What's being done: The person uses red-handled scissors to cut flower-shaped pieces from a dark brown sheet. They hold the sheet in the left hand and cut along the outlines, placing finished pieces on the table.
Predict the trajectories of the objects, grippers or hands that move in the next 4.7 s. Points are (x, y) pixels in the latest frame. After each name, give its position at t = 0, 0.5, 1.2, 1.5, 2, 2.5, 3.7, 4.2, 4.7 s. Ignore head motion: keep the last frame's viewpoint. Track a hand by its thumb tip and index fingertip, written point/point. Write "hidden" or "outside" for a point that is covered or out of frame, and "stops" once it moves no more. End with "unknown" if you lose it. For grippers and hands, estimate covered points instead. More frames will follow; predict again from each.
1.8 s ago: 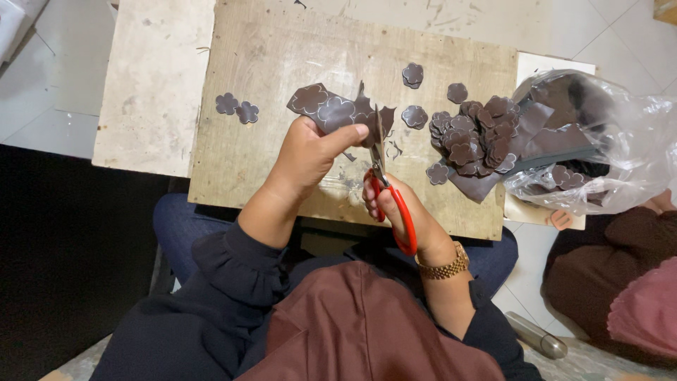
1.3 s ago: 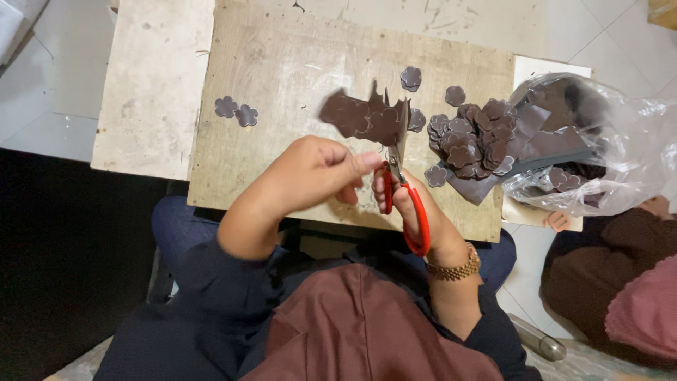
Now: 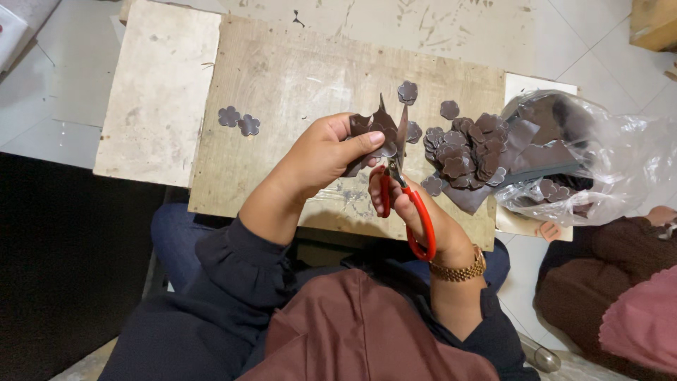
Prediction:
red-handled scissors: (400, 184) (396, 183) (394, 179) (390, 178) (390, 177) (391, 178) (386, 185) (385, 178) (388, 177)
dark brown sheet with flower outlines: (372, 132) (371, 134) (375, 139) (379, 140) (374, 140) (368, 139) (355, 142) (376, 126) (346, 116)
left hand: (380, 135)/(389, 140) (378, 137)/(388, 138) (379, 139)/(388, 148) (381, 137)/(381, 154) (377, 139)/(380, 154) (373, 136)/(380, 143) (359, 141)/(364, 148) (363, 139)/(326, 128) (367, 131)/(365, 126)
right hand: (402, 197)/(373, 198) (399, 198)/(367, 193) (398, 186)/(372, 195) (390, 181)/(372, 189) (391, 180)/(374, 195) (390, 182)/(375, 196) (384, 190)/(381, 209) (374, 185)/(378, 199) (386, 182)/(373, 199)

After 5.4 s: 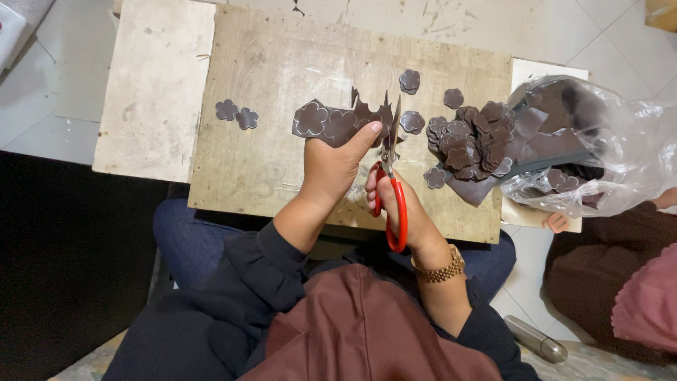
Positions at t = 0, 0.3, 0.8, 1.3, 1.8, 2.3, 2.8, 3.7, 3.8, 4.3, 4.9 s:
dark brown sheet with flower outlines: (345, 122) (345, 123) (345, 123) (342, 122) (337, 118) (337, 117) (340, 113) (342, 112) (344, 111) (349, 110) (355, 105)
left hand: (375, 126)/(375, 126) (375, 127)/(374, 127) (377, 127)/(375, 128) (374, 127)/(374, 125) (369, 127)/(370, 128) (368, 134)/(372, 127) (366, 131)/(364, 121) (369, 135)/(371, 127) (367, 133)/(363, 117) (368, 136)/(368, 116) (371, 132)/(370, 114)
right hand: (384, 179)/(370, 188) (382, 180)/(369, 188) (389, 178)/(368, 188) (391, 178)/(375, 192) (390, 182)/(377, 199) (387, 181)/(377, 200) (383, 183)/(378, 201) (387, 186)/(376, 199) (385, 187)/(376, 200) (386, 190)/(369, 196) (388, 183)/(371, 194)

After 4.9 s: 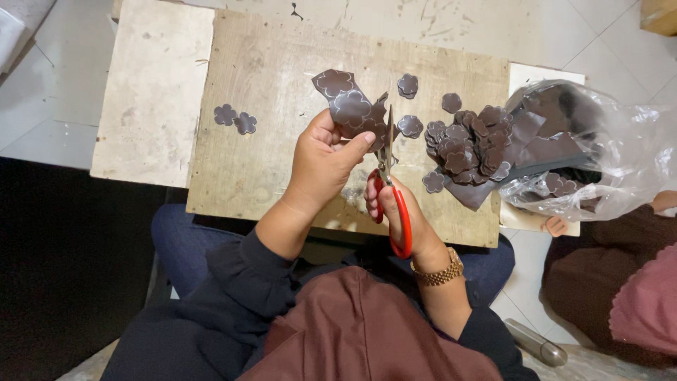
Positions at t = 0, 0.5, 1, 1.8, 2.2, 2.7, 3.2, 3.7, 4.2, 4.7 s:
left hand: (369, 136)/(369, 118) (367, 136)/(363, 117) (365, 136)/(358, 120) (366, 142)/(360, 130) (364, 142)/(354, 129) (366, 145)/(357, 132) (365, 144)/(355, 132) (367, 148)/(355, 139) (367, 148)/(360, 133) (367, 149)/(361, 134)
right hand: (386, 187)/(370, 198) (386, 192)/(369, 198) (384, 195)/(372, 205) (387, 199)/(366, 199) (387, 199)/(369, 204) (385, 204)/(367, 204) stops

